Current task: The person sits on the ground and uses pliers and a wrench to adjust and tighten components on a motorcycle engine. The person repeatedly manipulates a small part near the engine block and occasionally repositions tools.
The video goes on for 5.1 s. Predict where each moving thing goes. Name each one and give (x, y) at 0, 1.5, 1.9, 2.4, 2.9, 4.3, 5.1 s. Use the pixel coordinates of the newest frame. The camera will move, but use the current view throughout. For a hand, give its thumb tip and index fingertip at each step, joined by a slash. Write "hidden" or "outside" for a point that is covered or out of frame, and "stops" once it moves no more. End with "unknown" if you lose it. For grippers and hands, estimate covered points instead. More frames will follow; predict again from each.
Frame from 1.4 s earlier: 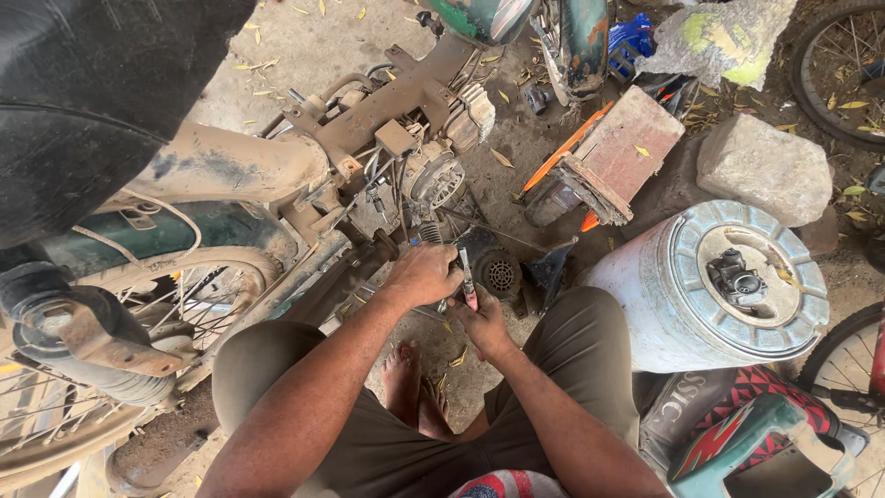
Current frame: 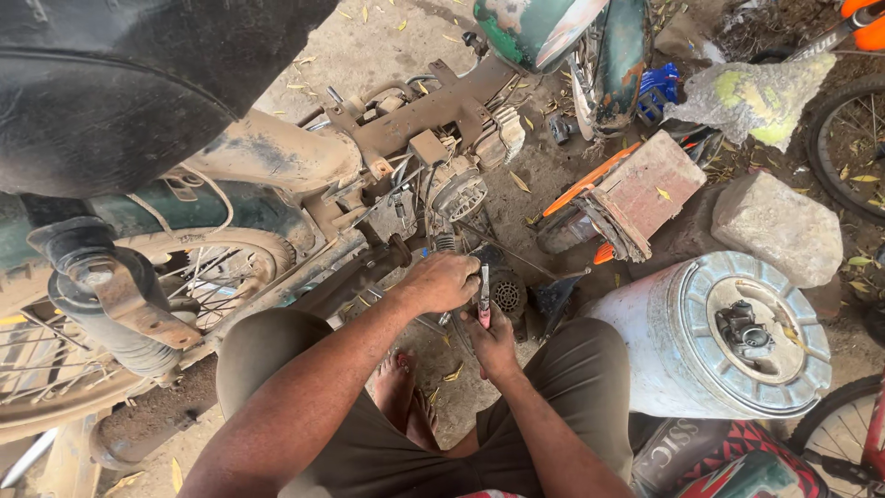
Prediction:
red-handled pliers: (484, 308) (481, 311) (479, 308) (500, 303) (516, 319) (541, 297) (496, 311)
left hand: (475, 284)/(469, 277) (470, 286)/(463, 278) (470, 283)/(465, 276) (465, 270)/(457, 260) (453, 295)/(449, 289) stops
right hand: (463, 314)/(470, 319) (461, 317)/(464, 318) (460, 315)/(464, 320) (475, 305)/(481, 300) (503, 318)/(506, 308) (507, 310)/(513, 315) (471, 336)/(476, 331)

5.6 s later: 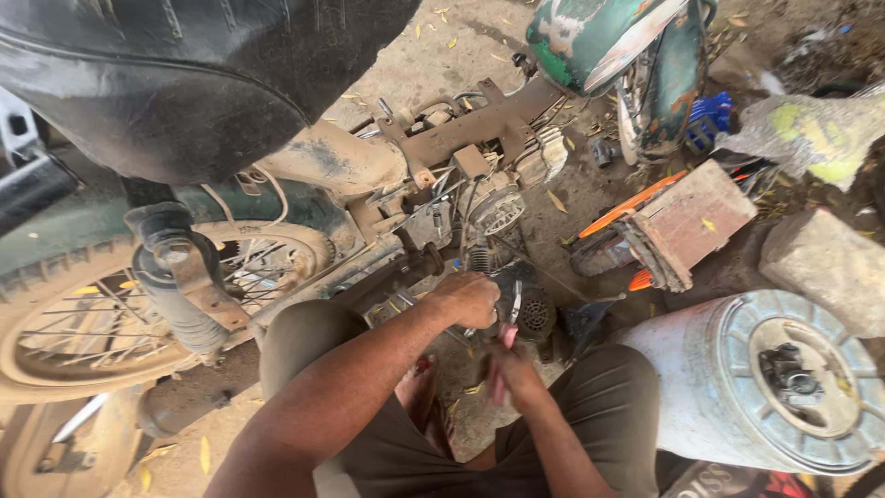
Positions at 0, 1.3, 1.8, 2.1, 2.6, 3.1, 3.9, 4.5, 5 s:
red-handled pliers: (509, 329) (517, 330) (517, 329) (522, 321) (528, 322) (514, 320) stops
left hand: (484, 316)/(480, 309) (525, 294)/(523, 275) (516, 298)/(507, 296) (515, 292)/(508, 289) (525, 288)/(516, 278) (515, 285)/(504, 285) stops
right hand: (487, 342)/(485, 344) (494, 344)/(493, 348) (498, 346)/(504, 343) (500, 331)/(504, 330) (510, 332)/(517, 319) (491, 327)/(500, 318) (491, 334)/(497, 321) (485, 337)/(496, 320) (492, 329)/(499, 320)

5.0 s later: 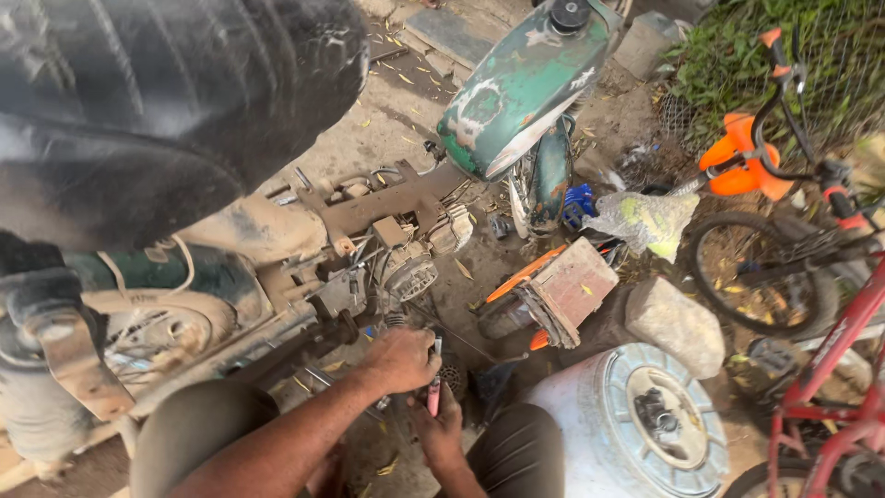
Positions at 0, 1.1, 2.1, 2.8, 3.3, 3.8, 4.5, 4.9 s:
left hand: (434, 358)/(422, 352) (434, 357)/(422, 353) (430, 358)/(419, 353) (433, 353)/(419, 353) (433, 360)/(421, 357) (430, 357)/(416, 356) (424, 360)/(411, 365) (423, 360)/(408, 367)

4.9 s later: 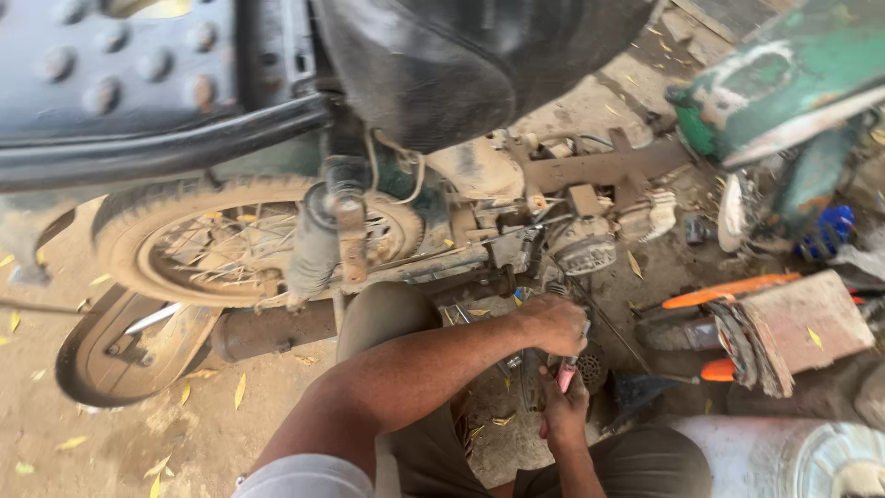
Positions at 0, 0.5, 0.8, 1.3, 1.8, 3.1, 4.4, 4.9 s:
red-handled pliers: (567, 369) (559, 370) (556, 368) (560, 367) (563, 370) (555, 382) (536, 416) (514, 396)
small black metal engine part: hidden hidden hidden hidden hidden (571, 335) (573, 252) (553, 283)
left hand: (576, 341)/(557, 341) (572, 342)/(557, 334) (571, 340)/(558, 331) (583, 335)/(567, 325) (585, 336)/(575, 326) (568, 346)/(567, 338) (591, 262)/(577, 252) (557, 296)/(544, 288)
right hand: (545, 372)/(549, 374) (538, 375)/(543, 376) (537, 374)/(543, 370) (542, 368)/(554, 357) (543, 369)/(553, 361) (545, 385)/(557, 380) (537, 398)/(533, 404) (523, 405)/(531, 405)

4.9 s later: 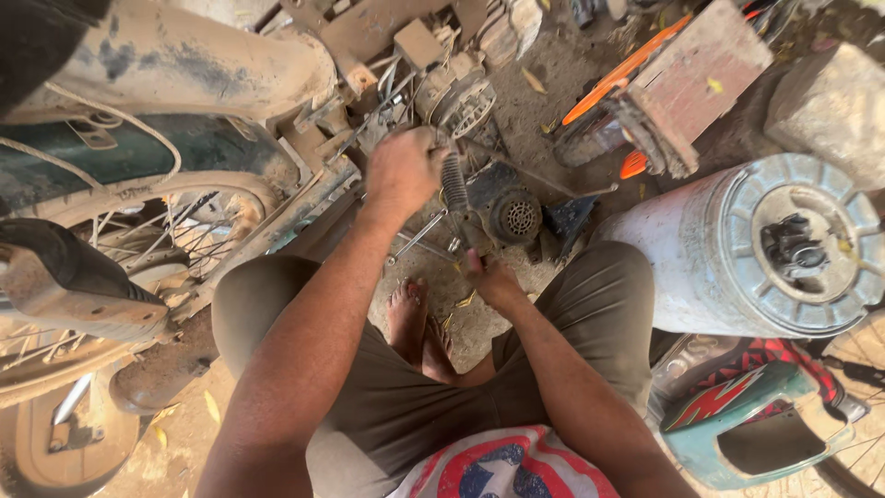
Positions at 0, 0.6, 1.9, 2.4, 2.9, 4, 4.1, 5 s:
red-handled pliers: (467, 263) (475, 262) (491, 285) stops
small black metal engine part: (438, 147) (396, 111) (380, 114) (389, 109) (418, 123) (457, 125) (453, 126) (448, 125)
left hand: (448, 160)/(433, 156) (405, 121)/(393, 132) (408, 139)/(400, 130) (419, 109)/(415, 115) (441, 123)/(437, 133) (444, 136)/(450, 92) (440, 136)/(442, 90) (440, 137)/(443, 105)
right hand: (471, 273)/(480, 267) (469, 264)/(481, 259) (494, 183)/(500, 166) (431, 221)/(446, 143) (657, 375)/(575, 242) (460, 140)/(469, 124) (457, 144)/(463, 123) (452, 142)/(462, 132)

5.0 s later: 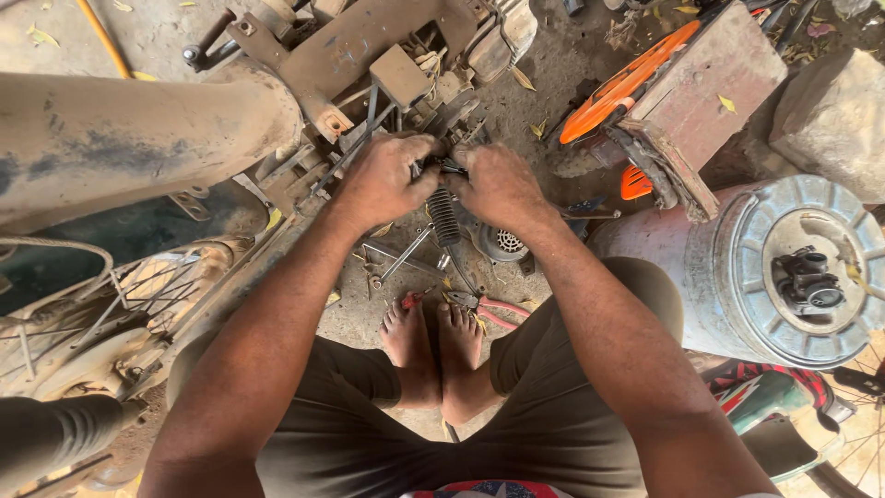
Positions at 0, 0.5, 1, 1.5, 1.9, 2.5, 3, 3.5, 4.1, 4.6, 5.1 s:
left hand: (432, 180)/(434, 143) (436, 183)/(436, 146) (442, 179)/(435, 151) (451, 181)/(445, 144) (435, 163)/(437, 142) (425, 176)/(430, 145) (437, 174)/(439, 146) (430, 181)/(435, 148) (430, 182)/(434, 145) (442, 174)/(430, 147) (444, 167)/(442, 140)
right hand: (446, 184)/(457, 170) (452, 186)/(465, 172) (465, 179)/(462, 166) (459, 188)/(466, 170) (447, 181)/(464, 171) (447, 180)/(464, 164) (442, 181)/(454, 163) (450, 183)/(457, 157) (443, 190)/(452, 170) (457, 186)/(457, 166) (459, 181)/(462, 167)

